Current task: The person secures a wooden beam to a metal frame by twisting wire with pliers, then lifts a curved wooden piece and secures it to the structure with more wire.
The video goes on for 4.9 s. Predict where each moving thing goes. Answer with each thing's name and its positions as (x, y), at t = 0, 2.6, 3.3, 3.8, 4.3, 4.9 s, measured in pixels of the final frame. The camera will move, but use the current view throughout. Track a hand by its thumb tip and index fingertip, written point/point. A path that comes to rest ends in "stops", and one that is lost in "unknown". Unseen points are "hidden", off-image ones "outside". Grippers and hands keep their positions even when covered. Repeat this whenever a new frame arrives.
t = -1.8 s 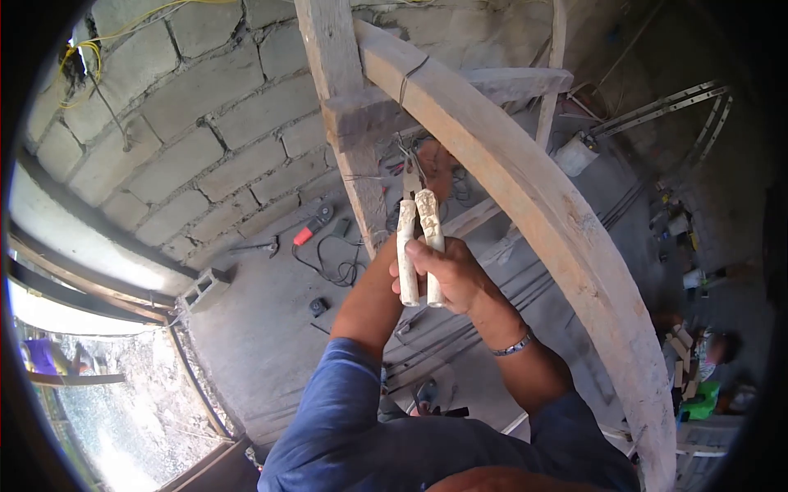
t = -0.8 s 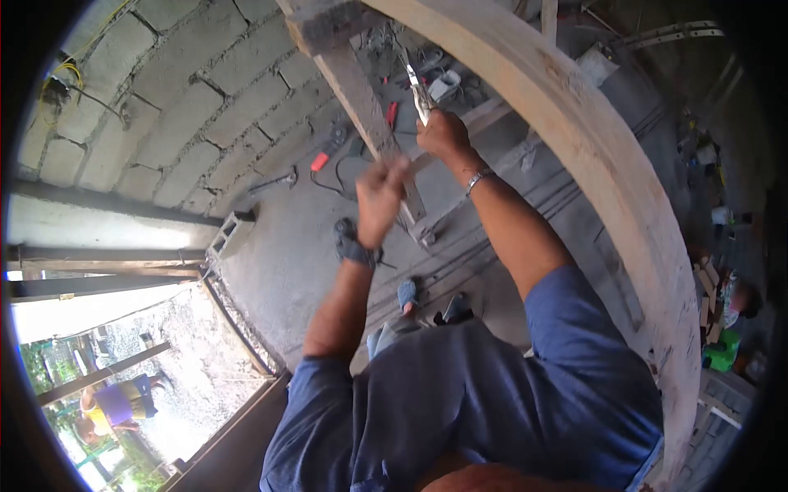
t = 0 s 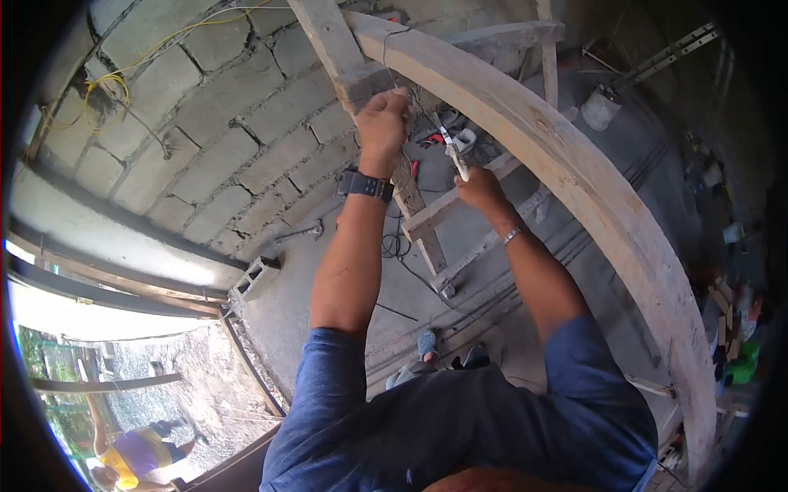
pliers with white handles: (454, 153) (558, 445) (490, 478) (512, 485) (570, 482) (627, 325)
long wooden beam: (603, 197) (603, 197) (603, 197) (603, 197) (603, 197) (712, 401)
black cable with power adapter: hidden outside (613, 469) (531, 463) (540, 449) (545, 438)
left hand: (401, 89)/(405, 94) (572, 441)/(569, 426) (502, 470)/(499, 464) (519, 476)/(522, 470) (578, 480)/(583, 468) (645, 340)/(640, 284)

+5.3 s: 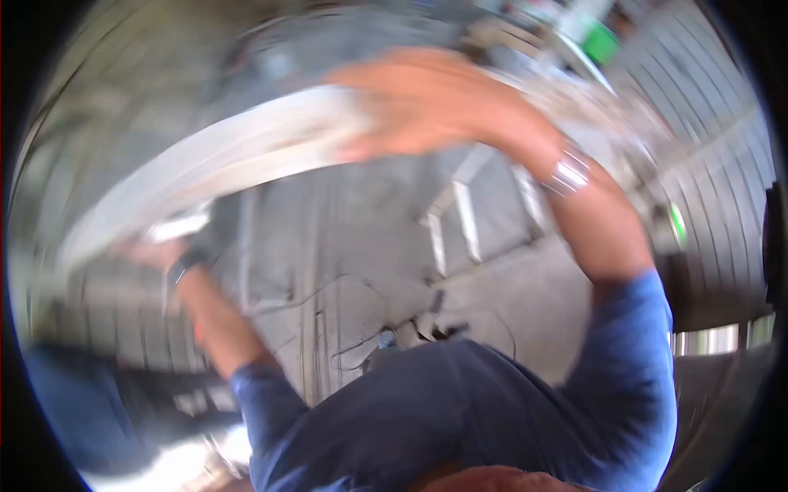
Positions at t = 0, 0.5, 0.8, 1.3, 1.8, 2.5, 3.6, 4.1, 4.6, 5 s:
pliers with white handles: (179, 225) (174, 205) (188, 192) (252, 200) (321, 195) (283, 229) (204, 281) (218, 273) (237, 286) (225, 279)
long wooden beam: (314, 127) (239, 137) (238, 123) (263, 126) (292, 116) (284, 172) (353, 220) (332, 241) (329, 263) (330, 270)
left hand: (111, 246)/(132, 205) (103, 243)/(117, 184) (110, 229)/(130, 166) (152, 220)/(171, 154) (212, 193)/(253, 125) (203, 242)/(229, 184) (172, 275)/(188, 257) (210, 262)/(192, 250) (221, 274)/(221, 271) (209, 255)/(217, 253)
right hand: (357, 162)/(349, 88) (484, 154)/(472, 56) (525, 122)/(509, 42) (483, 172)/(467, 66) (552, 171)/(544, 73) (478, 177)/(446, 103) (250, 256)/(254, 232) (271, 223)/(276, 214) (265, 266)/(261, 241) (266, 258)/(266, 233)

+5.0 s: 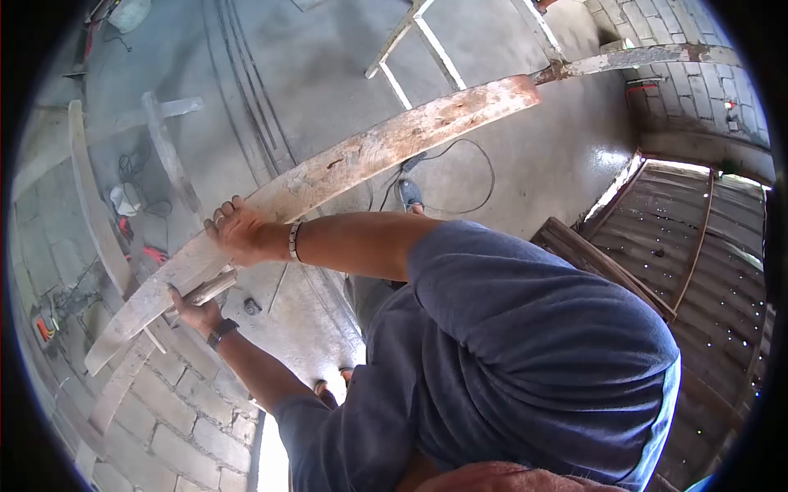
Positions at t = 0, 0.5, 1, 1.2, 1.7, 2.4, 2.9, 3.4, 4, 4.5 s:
pliers with white handles: (201, 295) (224, 286) (299, 239) (283, 247) (288, 270) (309, 350) (335, 391) (225, 402) (164, 381) (168, 381)
long wooden beam: (295, 191) (279, 181) (291, 204) (271, 207) (241, 225) (250, 200) (250, 200) (250, 200) (194, 251) (198, 257)
left hand: (168, 288)/(172, 273) (192, 285)/(195, 271) (264, 243)/(274, 234) (254, 234)/(264, 233) (257, 259)/(266, 251) (280, 339)/(287, 336) (296, 385)/(299, 378) (202, 402)/(205, 401) (141, 383)/(142, 376) (142, 380)/(145, 371)
right hand: (233, 247)/(213, 216) (250, 234)/(228, 210) (327, 193)/(305, 166) (322, 194)/(294, 164) (282, 227)/(269, 218) (268, 392)/(241, 385) (374, 270)/(368, 257) (256, 321)/(250, 300) (145, 310)/(151, 290) (150, 309)/(161, 295)

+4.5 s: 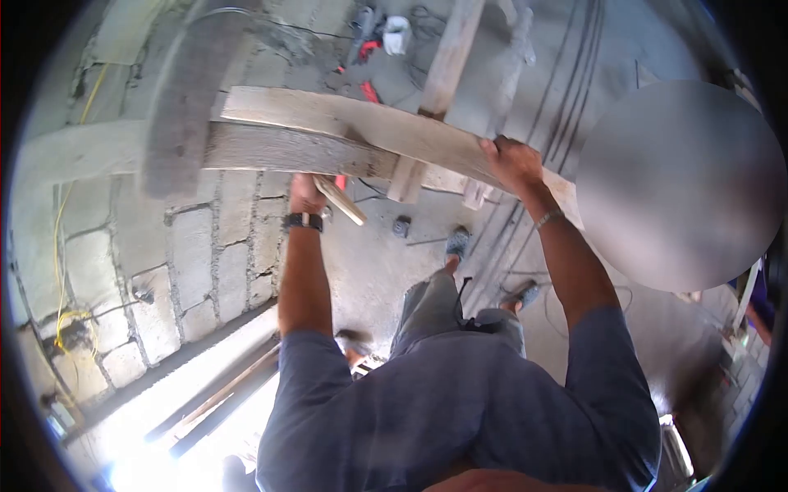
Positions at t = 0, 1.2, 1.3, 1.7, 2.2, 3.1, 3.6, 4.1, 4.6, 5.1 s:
pliers with white handles: (335, 197) (355, 295) (357, 302) (420, 327) (542, 356) (523, 345) (520, 336) (528, 318) (436, 311) (421, 279)
long wooden beam: (462, 151) (536, 147) stops
thin tie wire: (252, 17) hidden hidden (489, 314) (600, 329) (590, 407) (618, 356) (636, 293) (645, 198) (466, 136)

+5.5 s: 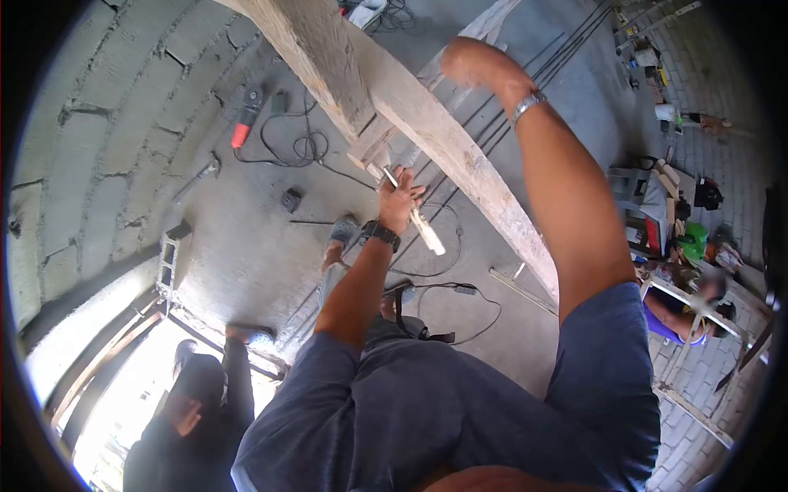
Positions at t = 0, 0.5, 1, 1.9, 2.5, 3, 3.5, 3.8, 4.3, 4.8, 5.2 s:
pliers with white handles: (416, 216) (422, 207) (405, 216) (416, 223) (403, 199) (407, 195) (430, 187) (411, 200) (387, 221) (394, 216) (408, 207)
thin tie wire: (419, 154) (391, 158) (429, 105) (409, 116) (413, 125) (406, 122) (392, 129) (379, 138) (411, 140) (416, 143) (426, 143)
left hand: (410, 170)/(409, 169) (400, 167)/(405, 171) (394, 173)/(395, 173) (405, 169)/(409, 164) (391, 151)/(396, 158) (391, 145)/(402, 150) (424, 151)/(426, 153) (419, 169)/(414, 170) (391, 181)/(387, 186) (393, 173)/(390, 167) (408, 173)/(405, 156)
right hand: (455, 74)/(462, 79) (424, 67)/(430, 75) (438, 123)/(443, 125) (403, 153)/(406, 154) (406, 156)/(403, 156) (394, 154)/(391, 156) (369, 181)/(368, 166) (374, 178)/(374, 161) (397, 167)/(400, 156) (425, 192)/(441, 166) (405, 171)/(416, 162)

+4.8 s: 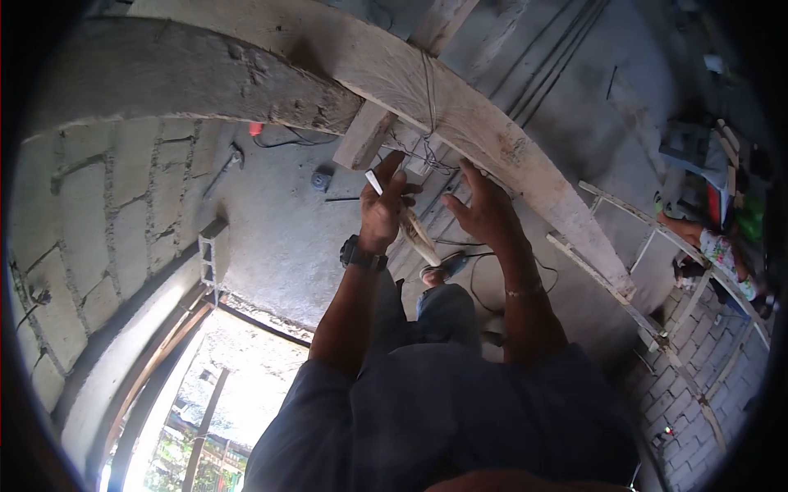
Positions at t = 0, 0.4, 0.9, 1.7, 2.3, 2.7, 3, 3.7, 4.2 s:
pliers with white handles: (410, 226) (427, 213) (425, 210) (428, 202) (405, 187) (383, 174) (386, 224) (368, 235) (390, 235)
thin tie wire: (430, 125) (442, 125) (448, 122) (439, 119) (429, 119) (435, 120) (428, 122) (401, 122) (389, 122)
left hand: (401, 173)/(401, 160) (423, 168)/(417, 145) (417, 172)/(422, 157) (424, 165)/(425, 173) (406, 154)/(406, 160) (401, 158)/(402, 164) (393, 176)/(396, 184) (378, 180)/(378, 189) (397, 168)/(395, 180)
right hand: (447, 194)/(466, 156) (409, 178)/(424, 163) (420, 173)/(427, 167) (401, 171)/(431, 182) (386, 146)/(414, 151) (415, 139)/(448, 146) (429, 147)/(455, 151) (437, 161)/(430, 165) (428, 150)/(415, 150)

